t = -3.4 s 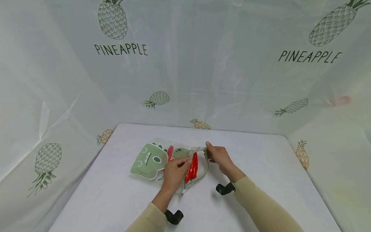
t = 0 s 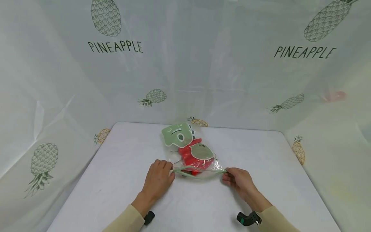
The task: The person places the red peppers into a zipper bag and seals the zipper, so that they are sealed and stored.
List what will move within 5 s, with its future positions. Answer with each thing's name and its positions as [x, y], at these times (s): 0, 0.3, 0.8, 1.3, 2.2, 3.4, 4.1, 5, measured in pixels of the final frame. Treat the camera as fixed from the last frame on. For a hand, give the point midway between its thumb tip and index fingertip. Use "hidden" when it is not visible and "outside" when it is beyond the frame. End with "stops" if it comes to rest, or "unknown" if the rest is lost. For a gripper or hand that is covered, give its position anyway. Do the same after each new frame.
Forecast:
left hand: [171, 173] [169, 176] [173, 174] [170, 179] [168, 176] [172, 181] stops
right hand: [227, 173] [227, 173] [226, 174] [225, 175] [223, 173] [192, 181] [173, 181] [177, 180]

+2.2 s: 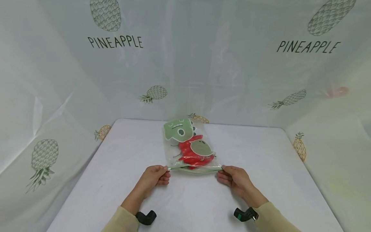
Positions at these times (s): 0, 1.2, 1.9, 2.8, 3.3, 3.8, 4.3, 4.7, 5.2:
left hand: [168, 173] [173, 178] [174, 180] [173, 180] [172, 178] [172, 179] [169, 178] [166, 177] [161, 176]
right hand: [224, 169] [192, 177] [174, 177] [178, 176] [180, 176] [179, 177] [183, 177] [190, 176] [202, 174]

